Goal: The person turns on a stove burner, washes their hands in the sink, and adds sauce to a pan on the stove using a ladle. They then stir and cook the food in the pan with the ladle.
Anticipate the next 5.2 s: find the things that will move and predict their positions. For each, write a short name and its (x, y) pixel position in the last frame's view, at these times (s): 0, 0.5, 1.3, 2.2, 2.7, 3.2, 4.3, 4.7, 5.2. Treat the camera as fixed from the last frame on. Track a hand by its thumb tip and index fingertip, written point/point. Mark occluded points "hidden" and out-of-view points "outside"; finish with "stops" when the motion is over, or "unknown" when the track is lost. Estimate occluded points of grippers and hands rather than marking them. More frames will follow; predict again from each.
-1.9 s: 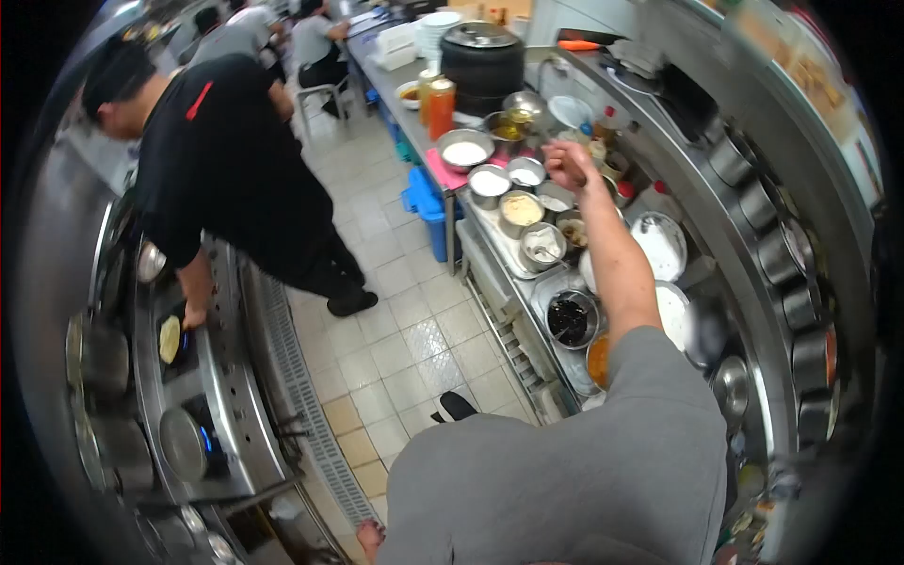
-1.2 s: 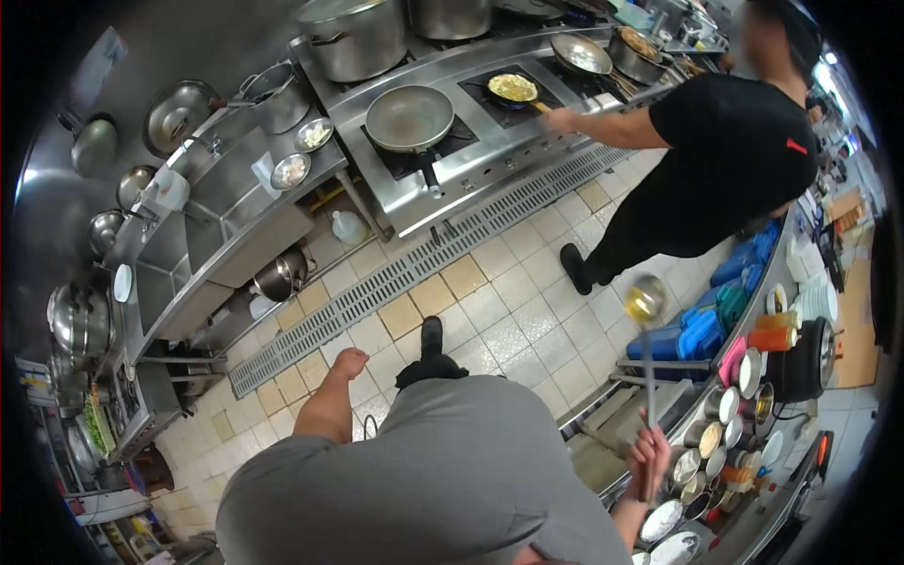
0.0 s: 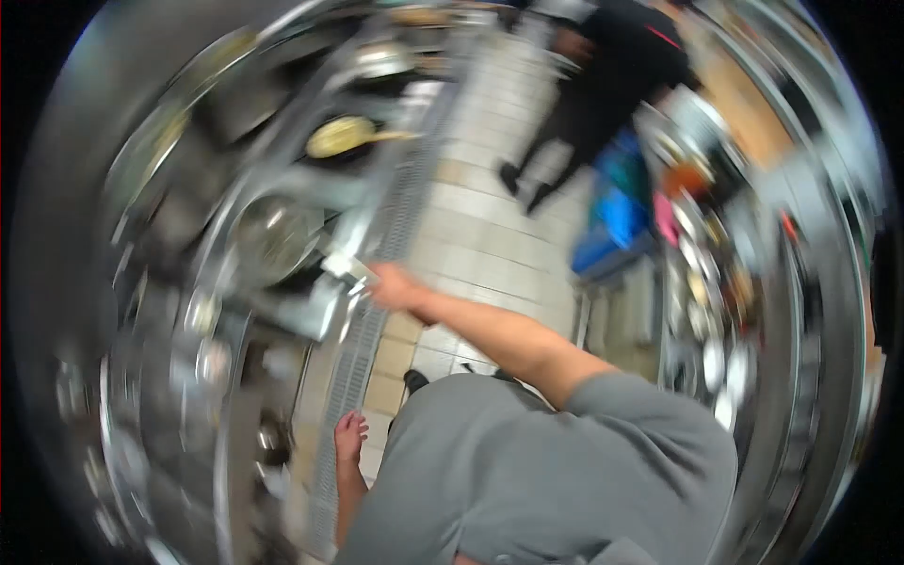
long steel ladle with wooden handle: (353, 275) (496, 278) (612, 309) (610, 320) (641, 341) (638, 348) (616, 323) (617, 321) (613, 341)
pinch of minced garlic: hidden hidden hidden hidden (796, 368) (654, 334) (640, 300) (642, 295) (642, 290)
handful of chopped onion: hidden hidden hidden hidden hidden hidden hidden (832, 393) (700, 343)
left hand: (360, 411)/(360, 409) (501, 277)/(502, 284) (609, 320)/(607, 326) (607, 331)/(604, 332) (636, 350)/(634, 353) (631, 349)/(633, 357) (608, 331)/(611, 333) (611, 330)/(612, 330) (610, 354)/(613, 350)
right hand: (367, 286)/(359, 275) (609, 348)/(614, 344) (797, 454)/(798, 454) (808, 452)/(806, 454) (800, 368)/(799, 362) (659, 341)/(655, 331) (819, 399)/(817, 407) (825, 396)/(820, 407) (742, 290)/(735, 286)

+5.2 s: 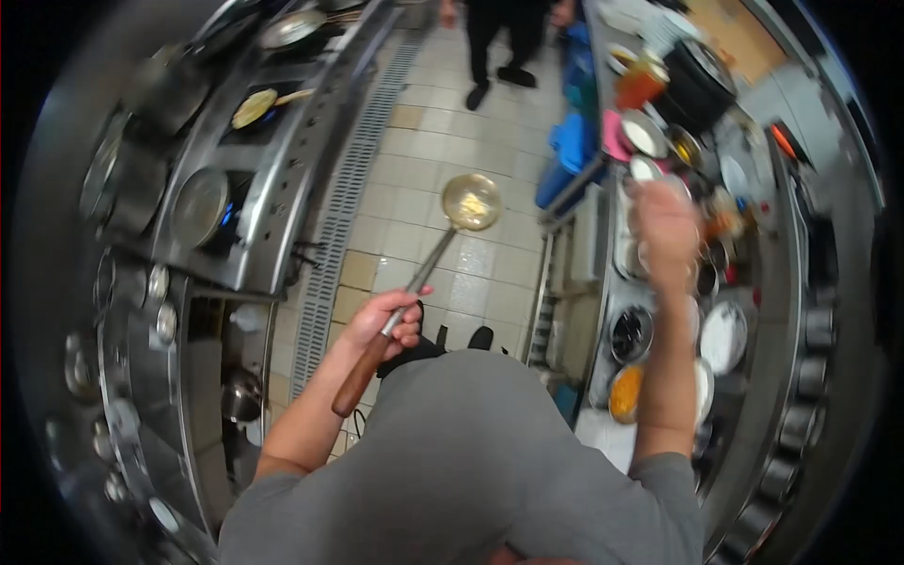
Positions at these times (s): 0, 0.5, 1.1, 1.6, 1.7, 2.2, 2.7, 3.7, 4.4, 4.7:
long steel ladle with wooden handle: (424, 275) (241, 301) (213, 196) (204, 203) (206, 205) (160, 265) (169, 245) (156, 261) (194, 226) hidden
small steel bowl: (158, 281) (158, 281) (158, 281) (158, 281) (158, 281) (158, 281) (160, 281) (132, 227) (219, 451) (305, 558)
handful of chopped onion: (542, 286) (282, 200) (192, 203) (198, 216) (198, 216) hidden hidden hidden hidden hidden
white vegetable pieces: hidden (160, 282) (160, 282) (160, 282) (160, 282) (160, 282) (168, 277) (178, 213) (204, 213) (204, 213)
left hand: (412, 292)/(429, 288) (243, 320)/(258, 306) (221, 245)/(225, 241) (124, 365)/(128, 360) (116, 354)/(118, 349) (115, 329)/(117, 325) (159, 288)/(163, 292) (138, 231)/(135, 237) (241, 466)/(242, 471) (327, 562)/(327, 560)
right hand: (641, 195)/(633, 192) (259, 213)/(251, 203) (248, 203)/(248, 200) (234, 210)/(233, 205) (231, 219)/(232, 211) (175, 280)/(179, 277) (182, 275)/(186, 265) (170, 284)/(173, 285) (221, 236)/(220, 234) (201, 248)/(201, 248)

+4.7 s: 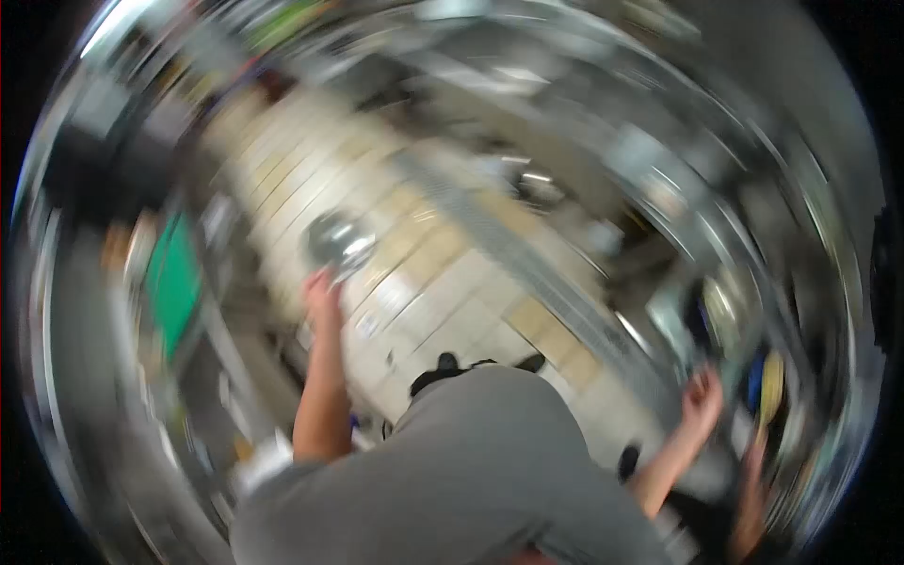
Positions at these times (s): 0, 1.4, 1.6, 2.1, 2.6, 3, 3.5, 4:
long steel ladle with wooden handle: hidden (737, 358) (741, 375) (724, 358) (734, 404) (628, 506) outside outside
small steel bowl: (339, 243) hidden hidden hidden (285, 502) stops
left hand: (326, 269)/(328, 266) (599, 297)/(597, 296) (686, 356)/(675, 356) (694, 342)/(687, 347) (716, 396)/(705, 405) (626, 507)/(624, 507) outside outside
right hand: (709, 368)/(708, 372) (719, 390)/(724, 379) (712, 425)/(719, 413) (674, 399)/(690, 398) (674, 430)/(668, 423) (512, 549)/(515, 547) outside outside

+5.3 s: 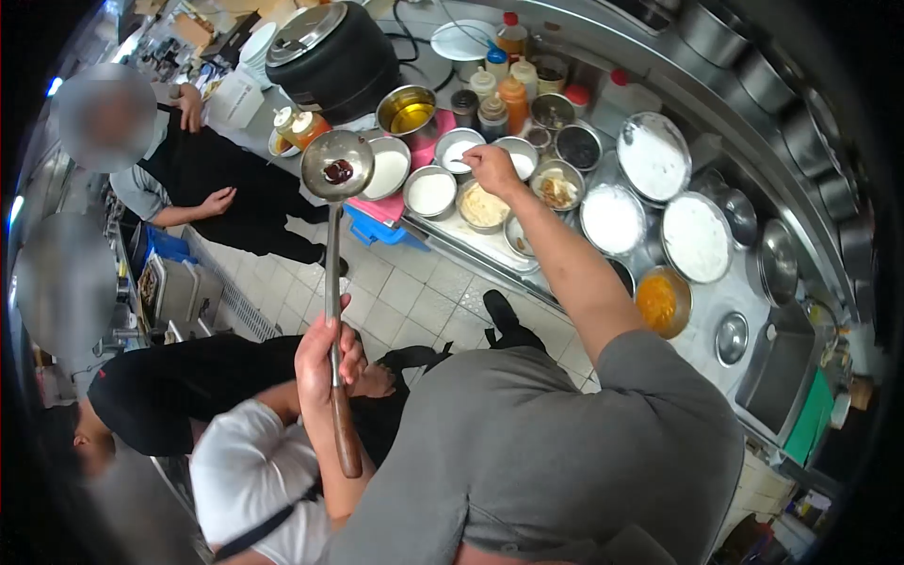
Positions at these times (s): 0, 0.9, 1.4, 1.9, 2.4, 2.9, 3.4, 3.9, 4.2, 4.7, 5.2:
long steel ladle with wooden handle: (333, 282) (356, 248) (349, 244) (401, 219) (451, 232) (337, 271) (283, 450) (350, 555) outside outside outside
dark sauce squeeze bottle: (465, 109) (465, 109) (465, 109) (465, 109) (465, 109) (465, 107) (444, 89) (415, 68) (339, 140) (314, 480) (329, 564)
metal seasoning spoon: (463, 160) (491, 157) (502, 187) (526, 160) (533, 119) hidden hidden hidden hidden hidden hidden
left hand: (330, 315)/(349, 295) (346, 265)/(366, 261) (342, 274)/(355, 267) (401, 235)/(413, 227) (445, 241)/(461, 239) (335, 288)/(354, 266) (288, 456)/(286, 434) (346, 554)/(350, 549) outside outside outside
right hand: (466, 160)/(467, 156) (506, 143)/(505, 146) (536, 170)/(529, 173) (539, 136)/(542, 140) (560, 102)/(553, 109) (451, 117)/(468, 102) (438, 104)/(463, 102) (388, 58)/(425, 26) (304, 130)/(331, 100) (315, 512)/(286, 492) (325, 564)/(318, 564)

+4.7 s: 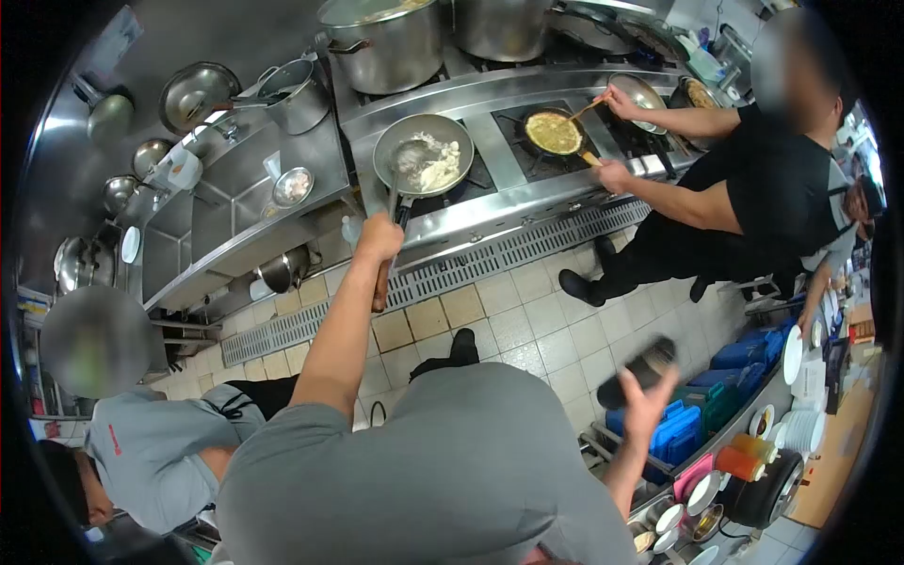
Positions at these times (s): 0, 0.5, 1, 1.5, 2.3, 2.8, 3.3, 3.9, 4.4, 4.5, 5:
long steel ladle with wooden handle: (393, 209) (395, 209) (358, 197) (339, 189) (396, 222) (406, 213) (427, 223) (407, 211) (379, 202) (361, 201) (336, 206)
dark sauce squeeze bottle: (637, 373) (474, 181) (478, 173) (459, 174) (649, 523) hidden hidden hidden hidden hidden hidden
brownish sauce squeeze bottle: hidden hidden hidden hidden hidden hidden hidden hidden (689, 490) (628, 398) (427, 192)
left hand: (398, 224)/(396, 221) (392, 221)/(397, 222) (353, 201)/(359, 202) (335, 191)/(341, 192) (397, 224)/(390, 232) (409, 215)/(402, 219) (432, 235)/(421, 233) (410, 216)/(402, 216) (375, 213)/(378, 211) (360, 213)/(364, 207) (328, 213)/(331, 220)
right hand: (627, 370)/(661, 349) (489, 190)/(488, 173) (487, 171)/(485, 164) (454, 187)/(465, 169) (649, 522)/(661, 533) (697, 537)/(689, 545) (678, 558)/outside outside (694, 482)/(706, 474) (621, 389)/(658, 375) (432, 194)/(441, 184)

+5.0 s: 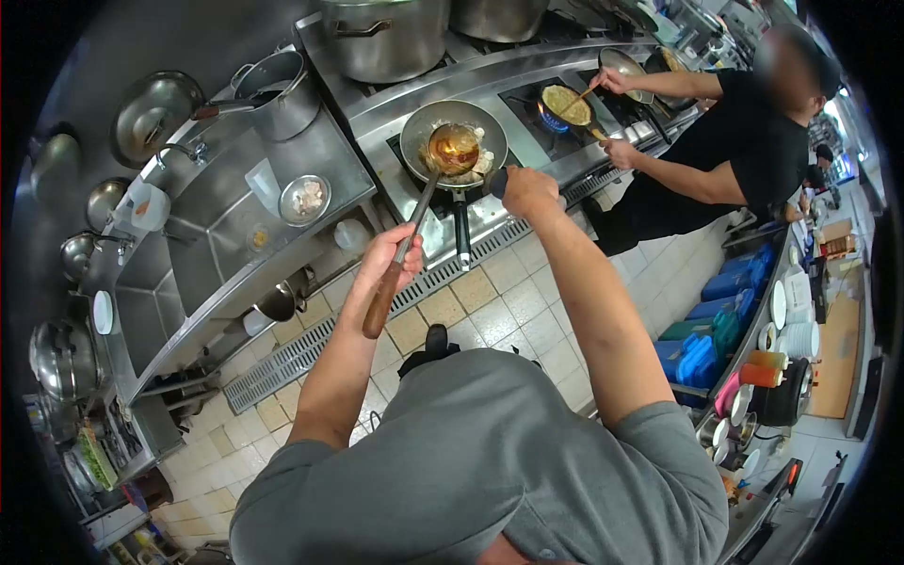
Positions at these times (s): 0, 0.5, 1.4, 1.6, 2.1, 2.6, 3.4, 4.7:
long steel ladle with wooden handle: (420, 212) (412, 206) (481, 209) (516, 221) (536, 229) (521, 223) (559, 192) (585, 226)
grey frying pan with black handle: (453, 144) (453, 144) (453, 144) (453, 144) (453, 144) (453, 144) (441, 161) (491, 167)
brownish sauce squeeze bottle: (503, 185) (538, 170) (639, 260) (702, 330) (742, 481) hidden hidden hidden
left hand: (411, 222)/(414, 229) (410, 208)/(417, 211) (488, 212)/(485, 211) (526, 234)/(507, 224) (556, 230)/(541, 234) (525, 221)/(531, 223) (468, 232)/(462, 242) (534, 256)/(527, 261)
right hand: (516, 186)/(516, 176) (558, 169)/(553, 164) (627, 263)/(643, 240) (693, 347)/(711, 333) (741, 472)/(742, 476) (704, 355)/(698, 352) (589, 277)/(586, 243) (626, 283)/(622, 256)

